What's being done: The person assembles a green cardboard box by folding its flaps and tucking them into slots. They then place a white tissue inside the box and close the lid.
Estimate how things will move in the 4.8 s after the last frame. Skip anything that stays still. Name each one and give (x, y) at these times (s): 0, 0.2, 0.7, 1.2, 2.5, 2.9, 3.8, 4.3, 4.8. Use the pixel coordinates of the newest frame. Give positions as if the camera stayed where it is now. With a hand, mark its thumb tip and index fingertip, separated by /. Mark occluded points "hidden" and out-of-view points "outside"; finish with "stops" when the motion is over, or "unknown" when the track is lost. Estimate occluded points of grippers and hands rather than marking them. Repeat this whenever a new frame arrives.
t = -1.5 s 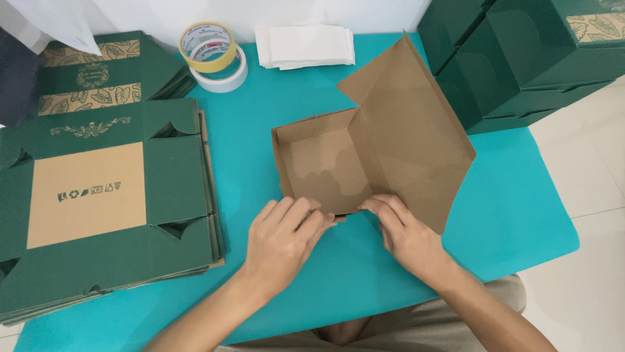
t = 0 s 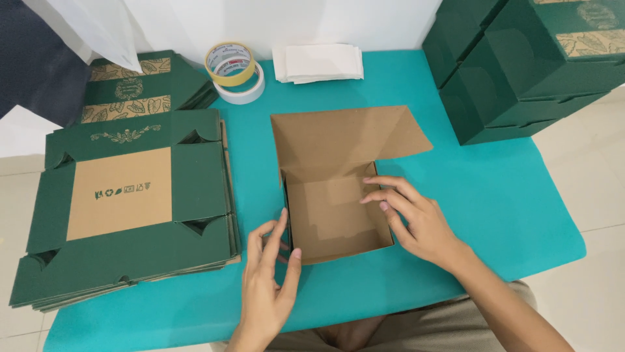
white folded tissue: (321, 61) (321, 61) (321, 61) (315, 61) (326, 32) outside (327, 212) stops
left hand: (296, 250)/(284, 212) (285, 254)/(271, 220) (283, 262)/(281, 245) (292, 265)/(294, 254) (284, 259)/(286, 247) (279, 259)/(278, 243) (284, 259)/(280, 243) (278, 173)/(241, 128) (268, 188)/(277, 154)
right hand: (388, 202)/(364, 203) (431, 191)/(407, 201) (312, 103)/(304, 61) (321, 89)/(311, 67) (336, 42)/(338, 42) (477, 0)/outside (351, 231)/(341, 232) (388, 154)/(418, 91) (398, 171)/(396, 151)

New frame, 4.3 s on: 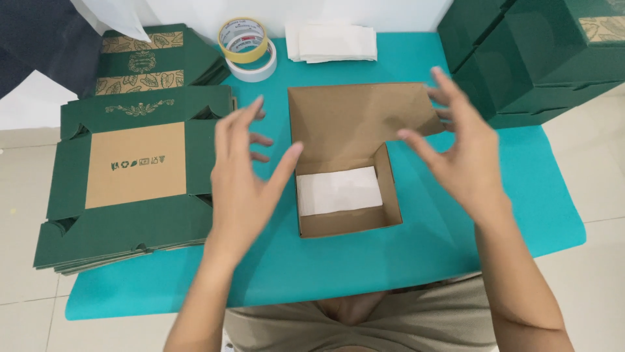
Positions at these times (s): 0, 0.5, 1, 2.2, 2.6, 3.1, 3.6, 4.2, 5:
green cardboard box with brown interior: (346, 164) (352, 177) (351, 185) (349, 184) stops
left hand: (295, 146)/(261, 100) (283, 162)/(295, 127) (282, 206)/(293, 170) (293, 213)/(299, 180) (312, 225)/(305, 184) (311, 224)/(312, 193) (310, 224)/(314, 197) (300, 208)/(306, 189) (336, 166)/(328, 126)
right hand: (401, 133)/(437, 70) (410, 151)/(410, 130) (424, 195)/(399, 161) (414, 212)/(393, 183) (400, 222)/(390, 189) (400, 219)/(383, 200) (398, 218)/(381, 202) (397, 203)/(382, 197) (356, 168)/(359, 127)

